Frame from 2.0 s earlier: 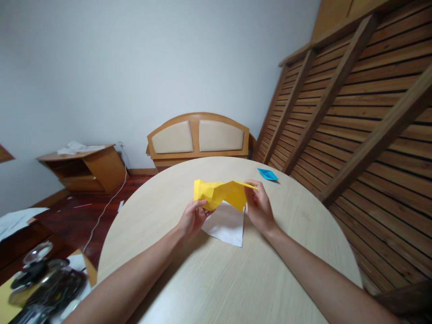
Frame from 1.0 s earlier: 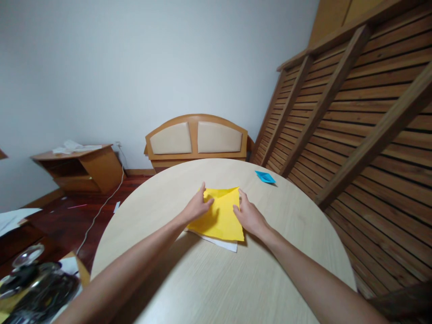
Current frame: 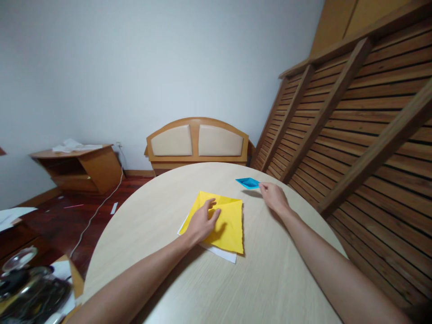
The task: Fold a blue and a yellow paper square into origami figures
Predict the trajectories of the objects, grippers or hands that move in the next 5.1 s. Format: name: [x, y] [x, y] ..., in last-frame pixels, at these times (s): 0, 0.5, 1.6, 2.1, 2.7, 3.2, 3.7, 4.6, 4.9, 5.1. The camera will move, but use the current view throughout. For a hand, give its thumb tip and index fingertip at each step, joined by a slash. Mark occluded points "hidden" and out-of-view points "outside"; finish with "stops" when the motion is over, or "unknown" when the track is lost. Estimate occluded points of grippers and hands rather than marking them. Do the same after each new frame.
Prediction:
blue origami paper: [248, 184] [219, 211] [219, 216] [214, 213] [215, 224] [215, 226] [215, 227] [216, 229] [218, 226] [218, 224]
left hand: [220, 209]/[217, 200] [218, 207]/[216, 202] [220, 208]/[221, 212] [212, 209]/[216, 203] [212, 211]/[214, 206] [218, 209]/[215, 206] [218, 211]/[216, 207] [216, 207]/[216, 213] [216, 205]/[216, 214] [213, 203]/[214, 216]
right hand: [260, 186]/[256, 188] [225, 215]/[222, 211] [224, 214]/[222, 215] [219, 224]/[213, 219] [223, 217]/[221, 214] [224, 214]/[222, 214] [224, 215]/[222, 215] [223, 217]/[221, 218] [228, 210]/[226, 212] [231, 207]/[229, 208]

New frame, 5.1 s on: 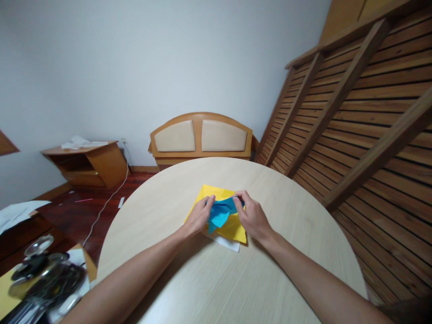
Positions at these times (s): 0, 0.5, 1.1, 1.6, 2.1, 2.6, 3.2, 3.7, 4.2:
blue origami paper: [222, 212] [234, 219] [230, 219] [228, 216] [227, 208] [227, 209] [230, 197] [223, 193] [220, 189]
left hand: [217, 195]/[218, 207] [227, 208]/[226, 214] [224, 200]/[226, 209] [221, 200]/[226, 202] [222, 201]/[226, 199] [215, 203]/[220, 199] [217, 194]/[218, 203] [212, 191]/[211, 204] [211, 190]/[212, 198]
right hand: [234, 198]/[232, 200] [239, 192]/[238, 195] [229, 206]/[227, 205] [230, 207]/[228, 207] [229, 212]/[228, 212] [237, 202]/[236, 204] [251, 186]/[252, 187] [216, 223]/[218, 212] [228, 206]/[223, 205]

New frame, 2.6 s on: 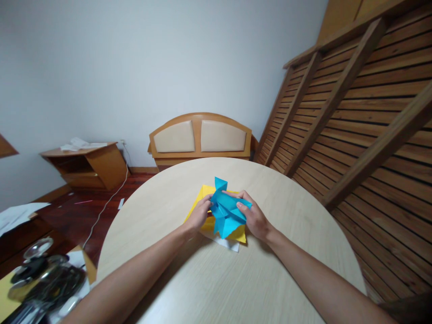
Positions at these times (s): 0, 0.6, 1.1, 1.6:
blue origami paper: [226, 209] [229, 197] [222, 193] [218, 189]
left hand: [214, 203]/[219, 199] [216, 194]/[217, 203] [211, 192]/[210, 204] [210, 191]/[210, 199]
right hand: [236, 202]/[235, 204] [250, 185]/[250, 186] [214, 223]/[216, 212] [227, 206]/[222, 205]

